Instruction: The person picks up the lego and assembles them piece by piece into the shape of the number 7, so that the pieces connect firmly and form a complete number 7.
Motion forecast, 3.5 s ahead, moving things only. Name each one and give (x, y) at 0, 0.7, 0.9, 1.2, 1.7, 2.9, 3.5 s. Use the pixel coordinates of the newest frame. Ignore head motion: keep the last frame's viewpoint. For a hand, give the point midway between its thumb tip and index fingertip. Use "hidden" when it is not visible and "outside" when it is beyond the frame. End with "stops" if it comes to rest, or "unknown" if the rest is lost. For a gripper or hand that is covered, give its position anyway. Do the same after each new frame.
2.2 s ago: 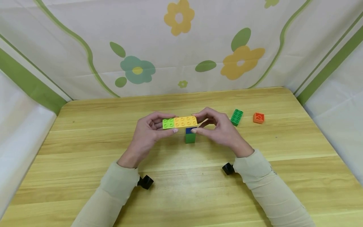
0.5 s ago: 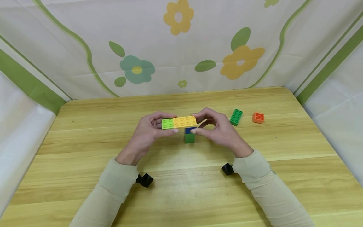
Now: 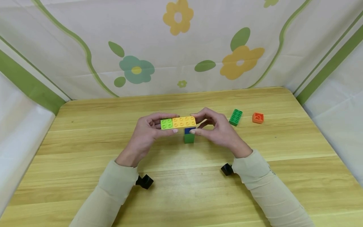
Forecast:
right hand: (191, 125) (191, 125) (191, 125) (191, 125) (191, 125) (227, 111) (243, 111)

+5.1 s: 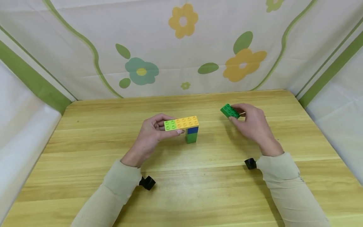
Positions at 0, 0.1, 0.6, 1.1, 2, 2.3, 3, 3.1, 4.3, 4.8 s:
long green lego brick: (230, 112) (226, 111) (200, 107) (178, 120) (175, 121) (175, 122) (175, 121) (175, 121) (176, 122) (178, 123)
left hand: (179, 127) (179, 127) (179, 127) (178, 126) (178, 126) (179, 126) (179, 126) (179, 127) (180, 126) (177, 120)
right hand: (232, 112) (228, 111) (203, 109) (179, 120) (176, 122) (176, 123) (177, 121) stops

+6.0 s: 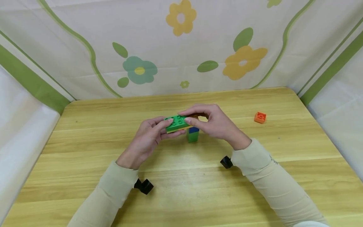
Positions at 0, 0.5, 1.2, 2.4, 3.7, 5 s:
lego stack of green, blue and yellow pieces: (193, 130) (193, 130) (193, 130) (193, 129) (190, 124) (191, 122)
long green lego brick: (177, 123) (175, 121) (176, 120) (175, 121) (172, 116) (174, 112)
small orange lego brick: (260, 117) (260, 117) (260, 117) (260, 117) (257, 118) (218, 106)
right hand: (182, 118) (183, 118) (191, 118) (264, 110) (259, 118) (217, 105)

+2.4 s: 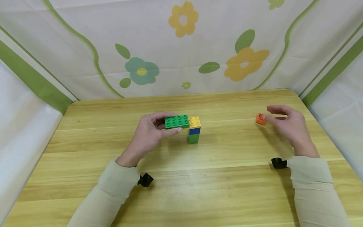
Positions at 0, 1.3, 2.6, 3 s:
lego stack of green, blue and yellow pieces: (194, 130) (191, 125) stops
long green lego brick: (177, 122) (174, 116) (175, 113) (175, 113)
small orange lego brick: (261, 119) (258, 120) (220, 107) (207, 105)
left hand: (179, 125) (176, 118) (177, 114) (177, 114)
right hand: (266, 112) (260, 120) (219, 106) (209, 107)

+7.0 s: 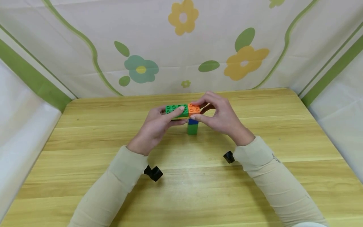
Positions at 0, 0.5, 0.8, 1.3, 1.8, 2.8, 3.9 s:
left hand: (183, 109) (180, 108) (177, 110) (176, 112) (175, 111) (172, 106) (174, 111)
right hand: (192, 112) (192, 111) (192, 112) (195, 121) (195, 129) (200, 131) (198, 128)

